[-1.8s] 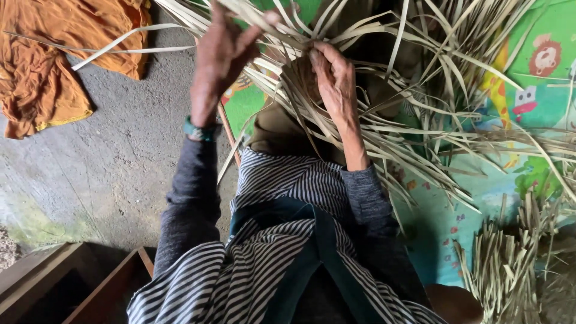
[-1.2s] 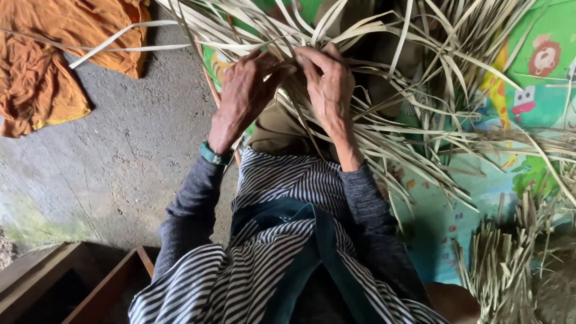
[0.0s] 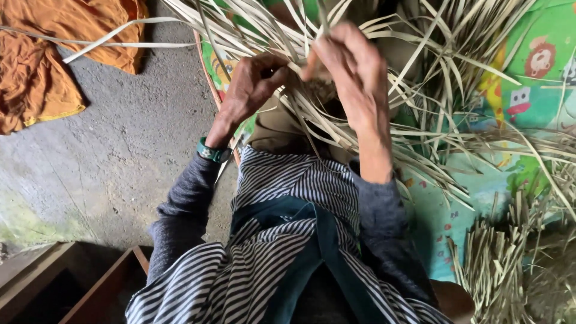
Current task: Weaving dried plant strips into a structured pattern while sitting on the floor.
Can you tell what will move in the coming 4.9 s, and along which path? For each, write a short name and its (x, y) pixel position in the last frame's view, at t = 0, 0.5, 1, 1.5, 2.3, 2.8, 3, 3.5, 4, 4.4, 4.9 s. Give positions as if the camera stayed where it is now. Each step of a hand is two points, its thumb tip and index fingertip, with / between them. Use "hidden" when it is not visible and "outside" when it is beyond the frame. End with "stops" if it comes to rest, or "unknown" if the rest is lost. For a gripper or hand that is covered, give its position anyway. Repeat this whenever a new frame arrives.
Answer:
partly woven basket with long loose strips: (309, 76) (314, 75) (311, 78) (311, 81) (309, 78) (313, 81) (319, 77) (318, 81) (315, 77) (320, 78) (313, 79)
left hand: (287, 75)/(293, 72) (297, 72)/(297, 76) (299, 77)/(298, 78) (303, 82)/(302, 83) (302, 77)/(296, 85) (306, 71)/(304, 78) (308, 70)/(305, 77) (310, 71)/(302, 73) (310, 63)/(299, 69) (308, 74)/(304, 78) (307, 77)/(305, 82)
right hand: (314, 49)/(310, 47) (340, 93)/(338, 84) (307, 91)/(310, 96) (311, 58)/(306, 64) (309, 31)/(319, 40) (323, 84)/(323, 78) (334, 77)/(340, 73) (311, 86)/(316, 88) (314, 72)/(314, 70) (321, 41)/(332, 48) (302, 44)/(312, 48)

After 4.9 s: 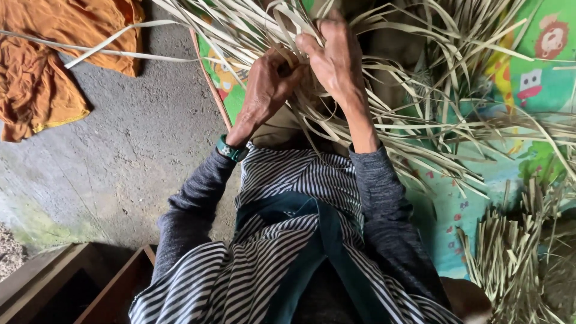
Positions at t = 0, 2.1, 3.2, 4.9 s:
left hand: (302, 71)/(300, 76) (307, 66)/(302, 59) (299, 52)/(287, 63) unknown
right hand: (296, 36)/(307, 40) (356, 66)/(326, 49) (328, 70)/(320, 84) (306, 113)/(307, 91)

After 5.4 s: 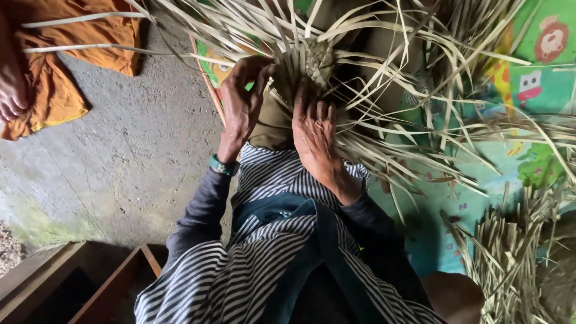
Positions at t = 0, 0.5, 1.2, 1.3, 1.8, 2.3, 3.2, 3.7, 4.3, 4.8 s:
partly woven basket with long loose strips: (306, 67) (311, 65) (310, 59) (308, 61) (306, 57) (308, 65) (317, 69) (316, 72) (309, 78) (309, 78)
single dried plant strip: hidden hidden hidden hidden hidden hidden hidden hidden (459, 12) (357, 38)
left hand: (275, 71)/(269, 64) (290, 57)/(281, 67) (305, 48)/(296, 55) (303, 61)/(303, 50) (301, 36)/(296, 41) (301, 37)/(294, 48) (306, 42)/(297, 57) (307, 44)/(299, 59) (278, 46)/(257, 49) (309, 50)/(311, 55)
right hand: (301, 113)/(305, 80) (304, 111)/(307, 78) (283, 102)/(303, 77) (290, 100)/(303, 83) (295, 86)/(309, 57) (324, 42)/(328, 39) (408, 65)/(406, 99) (423, 75)/(430, 55) (481, 30)/(479, 27) (315, 73)/(316, 66)

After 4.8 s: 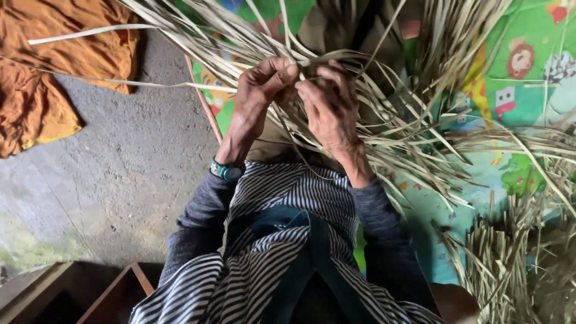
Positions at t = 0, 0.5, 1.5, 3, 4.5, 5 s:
partly woven basket with long loose strips: (295, 95) (290, 93) (284, 88) (286, 93) (293, 94) (298, 99)
single dried plant strip: (337, 56) (289, 80) (218, 56) hidden hidden hidden
left hand: (293, 68)/(296, 72) (247, 56)/(241, 36) (275, 74)/(271, 71) (273, 80)/(273, 82) (280, 83)/(282, 85) (284, 86)/(283, 84)
right hand: (301, 88)/(302, 82) (302, 85)/(304, 80) (291, 67)/(297, 69) (287, 89)/(293, 84) (290, 94)/(289, 87) (287, 60)/(283, 44)

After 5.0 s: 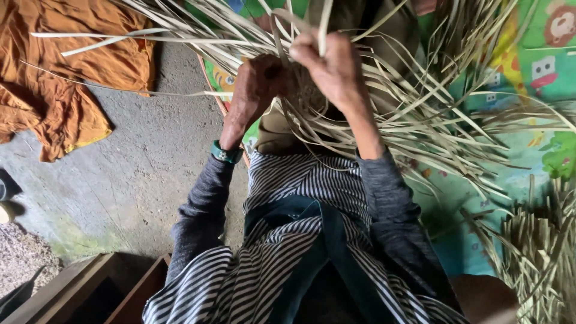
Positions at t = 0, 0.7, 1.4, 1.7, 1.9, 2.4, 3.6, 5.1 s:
partly woven basket with long loose strips: (304, 87) (300, 83) (298, 81) stops
left hand: (289, 75)/(288, 73) (290, 71)/(289, 71) (285, 65)/(288, 65) (290, 66)/(280, 74) (296, 68)/(282, 73) (287, 66)/(284, 72) (296, 68)/(285, 72) (290, 70)/(284, 53)
right hand: (290, 47)/(286, 31) (308, 51)/(303, 42) (306, 86)/(309, 77) (310, 61)/(317, 56) (308, 60)/(319, 58) (302, 73)/(316, 73) (300, 56)/(300, 59) (319, 84)/(314, 92)

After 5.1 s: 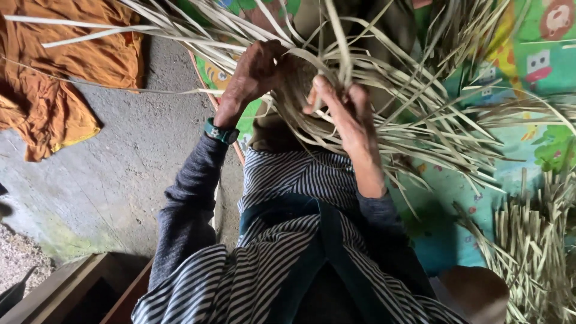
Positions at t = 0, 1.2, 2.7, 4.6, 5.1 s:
partly woven basket with long loose strips: (297, 76) (306, 77) (309, 83) (327, 47) (331, 83)
left hand: (288, 69)/(281, 51) (297, 69)/(289, 68) (291, 74)/(299, 63) (282, 100)/(305, 106) outside
right hand: (317, 83)/(312, 90) (313, 60)/(312, 62) (307, 111)/(336, 80) (327, 102)/(326, 61) (340, 124)/(316, 90)

